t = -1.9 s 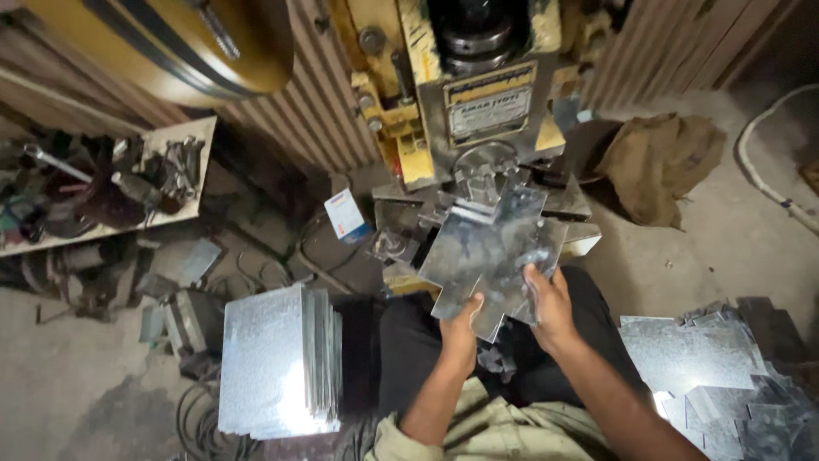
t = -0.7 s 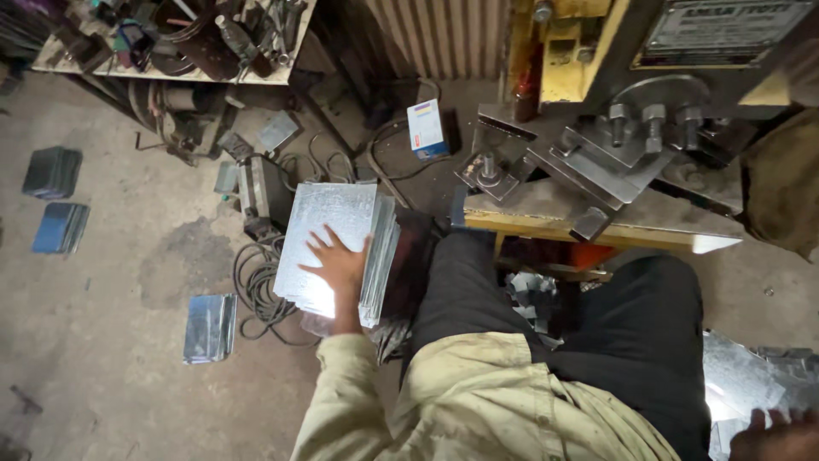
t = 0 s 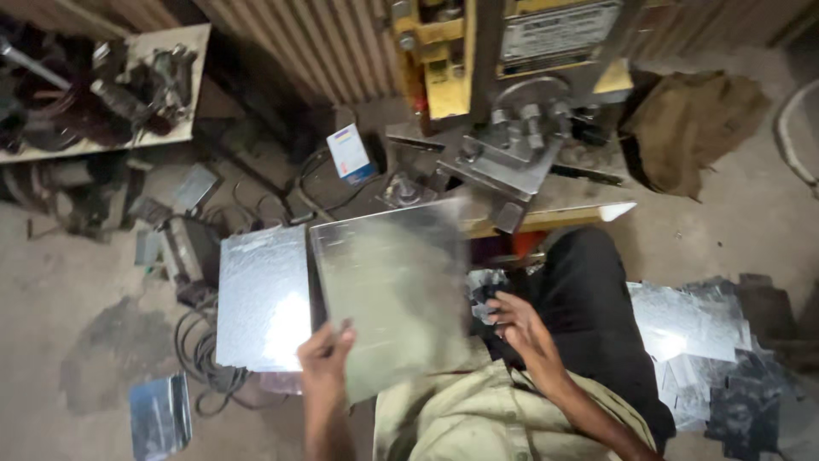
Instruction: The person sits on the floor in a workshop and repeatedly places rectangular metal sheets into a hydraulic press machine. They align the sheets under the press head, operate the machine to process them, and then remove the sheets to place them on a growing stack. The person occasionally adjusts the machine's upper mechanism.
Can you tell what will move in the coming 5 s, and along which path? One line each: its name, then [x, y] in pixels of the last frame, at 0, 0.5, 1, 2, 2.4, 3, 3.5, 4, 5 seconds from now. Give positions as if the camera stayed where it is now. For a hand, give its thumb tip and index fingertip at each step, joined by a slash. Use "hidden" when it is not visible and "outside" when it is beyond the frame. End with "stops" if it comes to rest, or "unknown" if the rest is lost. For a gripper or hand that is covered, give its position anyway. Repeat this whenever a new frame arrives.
galvanized metal sheet: [392, 295] [535, 254] [520, 220] [504, 227] [506, 221] [521, 252] [529, 204] [503, 252] [538, 236]
left hand: [355, 328]/[348, 326] [496, 274]/[482, 227] [488, 261]/[514, 234] [489, 270]/[473, 243] [491, 255]/[472, 232] [444, 338]/[492, 298] [496, 253]/[513, 225] [466, 311]/[458, 285] [459, 247]/[459, 236]
right hand: [513, 326]/[508, 300] [546, 277]/[546, 256] [542, 236]/[541, 225] [539, 238]/[545, 217] [568, 236]/[588, 201] [543, 274]/[546, 259] [544, 214]/[547, 207] [529, 286]/[526, 275] [599, 236]/[594, 233]

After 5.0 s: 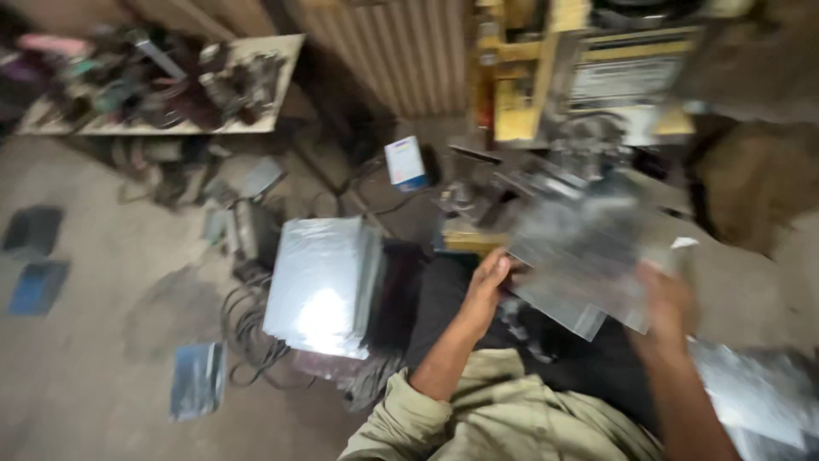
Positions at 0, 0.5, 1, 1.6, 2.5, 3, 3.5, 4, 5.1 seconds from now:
galvanized metal sheet: [586, 259] [736, 374] stops
galvanized metal sheet: [314, 282] [294, 295] [432, 287] [588, 232] [535, 272] [553, 238] [539, 281] [558, 244] [547, 266]
left hand: [503, 260]/[503, 250] [342, 283]/[328, 269] [378, 292]/[368, 282] [554, 328]/[559, 266] [496, 321]/[491, 303] [536, 270]/[516, 242] [516, 325]/[510, 292] [525, 367]/[546, 305] [520, 317]/[511, 293]
right hand: [649, 269]/[644, 266] [757, 353]/[764, 350] [596, 342]/[598, 323] [580, 261]/[583, 246] [557, 319]/[559, 303] [597, 248]/[588, 235] [600, 282]/[610, 259] [579, 265]/[591, 246] [572, 306]/[566, 296]

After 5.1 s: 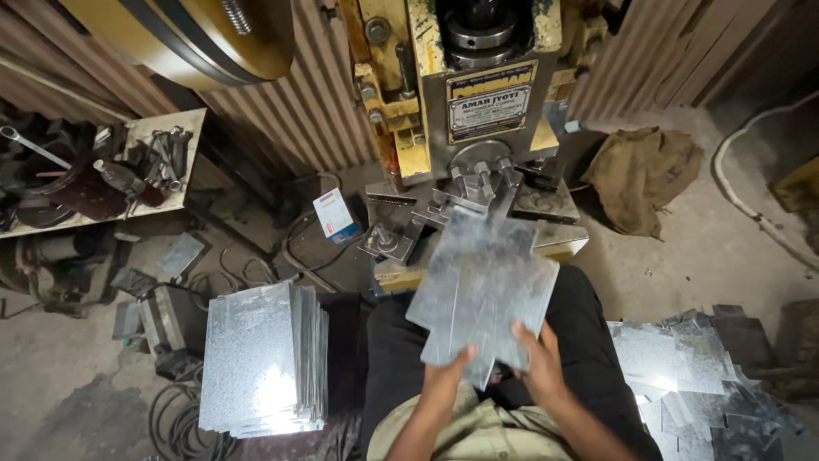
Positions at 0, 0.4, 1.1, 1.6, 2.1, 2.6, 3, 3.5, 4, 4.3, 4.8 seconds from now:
galvanized metal sheet: [484, 295] [487, 265] [606, 290] [661, 356] stops
galvanized metal sheet: [247, 356] [247, 356] [247, 356] [251, 372] [480, 326] [481, 258] [481, 261] [473, 311] [481, 269] [465, 292] [486, 293]
left hand: [473, 349]/[461, 327] [471, 296]/[464, 284] [343, 316]/[318, 311] [290, 368]/[283, 348] [424, 313]/[423, 300] [472, 348]/[484, 291] [462, 299]/[479, 274] [468, 368]/[456, 343] [477, 297]/[458, 279] [471, 326]/[456, 303] [443, 375]/[478, 343]
right hand: [518, 327]/[512, 318] [523, 275]/[518, 265] [642, 328]/[635, 310] [617, 345]/[619, 335] [516, 366]/[518, 339] [513, 277]/[514, 261] [525, 274]/[511, 263] [516, 337]/[511, 321] [559, 267]/[540, 260] [536, 286]/[529, 260] [514, 311]/[521, 293]

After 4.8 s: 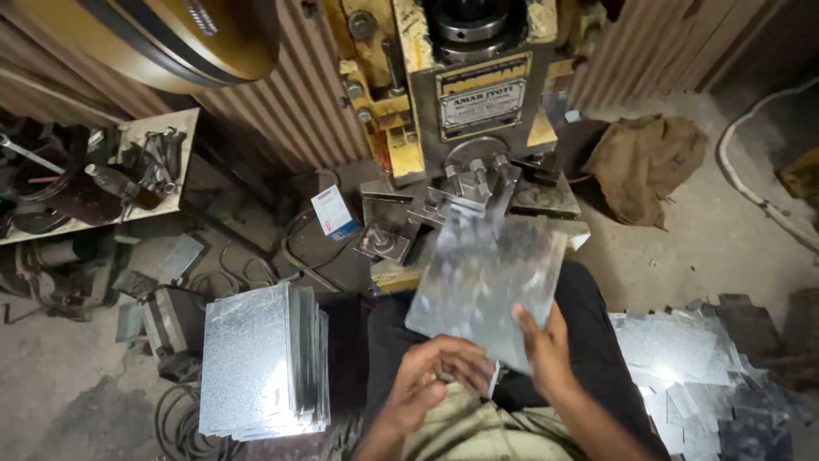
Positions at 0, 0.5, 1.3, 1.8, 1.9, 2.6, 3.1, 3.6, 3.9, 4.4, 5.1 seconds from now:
galvanized metal sheet: [489, 292] [492, 258] [492, 307] [488, 258] [490, 259] [667, 353] stops
galvanized metal sheet: [246, 360] [246, 360] [246, 360] [246, 360] [246, 360] [246, 360] [242, 383] [304, 343] [474, 308] [474, 268] [509, 287]
left hand: [444, 382]/[481, 347] [475, 301]/[489, 273] [459, 361]/[463, 345] [473, 291]/[455, 273] [473, 291]/[455, 274] [246, 339]/[206, 352] [312, 360]/[264, 360] [305, 378]/[293, 359] [419, 313]/[420, 293] [478, 376]/[475, 298] [456, 363]/[447, 336]
right hand: [517, 310]/[525, 290] [520, 258]/[523, 242] [525, 338]/[530, 314] [527, 252]/[527, 238] [526, 253]/[526, 239] [651, 295]/[650, 291] [664, 313]/[674, 300] [544, 337]/[537, 319] [514, 356]/[519, 324] [500, 294]/[508, 271] [510, 331]/[500, 319]

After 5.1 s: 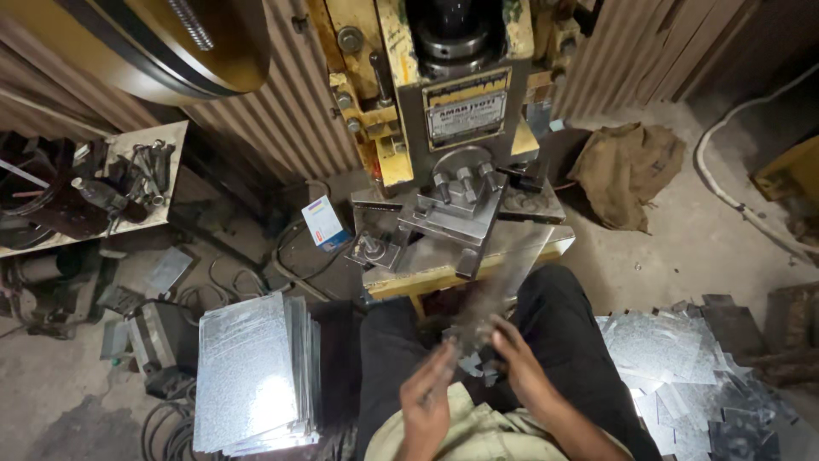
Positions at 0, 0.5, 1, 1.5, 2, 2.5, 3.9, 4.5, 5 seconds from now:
galvanized metal sheet: [499, 292] [464, 273] [463, 298] [477, 290] [482, 254] [473, 310] [661, 351] stops
galvanized metal sheet: [244, 370] [244, 370] [244, 370] [244, 370] [244, 370] [244, 370] [231, 400] [332, 365] [445, 326]
left hand: [449, 369]/[440, 342] [467, 310]/[447, 287] [471, 341]/[453, 316] [467, 398]/[477, 336] [463, 304]/[481, 277] [445, 364]/[449, 352] [281, 392]/[280, 383] unknown
right hand: [502, 335]/[491, 324] [506, 273]/[505, 260] [526, 290]/[525, 259] [509, 305]/[515, 285] [515, 260]/[511, 246] [510, 344]/[509, 330] unknown

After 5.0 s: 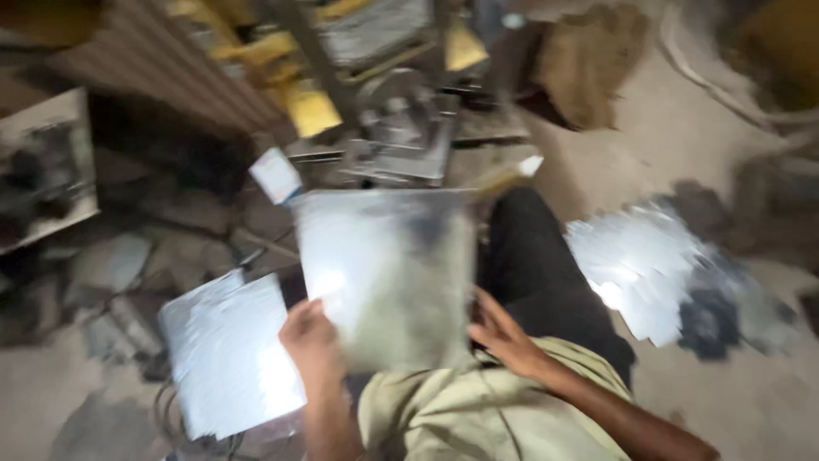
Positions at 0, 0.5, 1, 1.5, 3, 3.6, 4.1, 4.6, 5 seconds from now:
galvanized metal sheet: [386, 279] [414, 218] [410, 220] [419, 270] [409, 215] [410, 224] [414, 239] [402, 224] [444, 231]
left hand: [322, 310]/[320, 304] [419, 306]/[396, 261] [416, 265]/[427, 236] [430, 319]/[413, 295] [416, 292]/[423, 241] [416, 273]/[420, 249] [433, 294]/[428, 276] [426, 252]/[416, 237] [356, 279]/[366, 263]
right hand: [472, 325]/[472, 295] [463, 246]/[458, 236] [487, 224]/[463, 224] [480, 273]/[475, 256] [455, 207]/[457, 190] [497, 205]/[467, 205] [472, 247]/[466, 234] [463, 209]/[456, 193] [516, 217]/[517, 212]

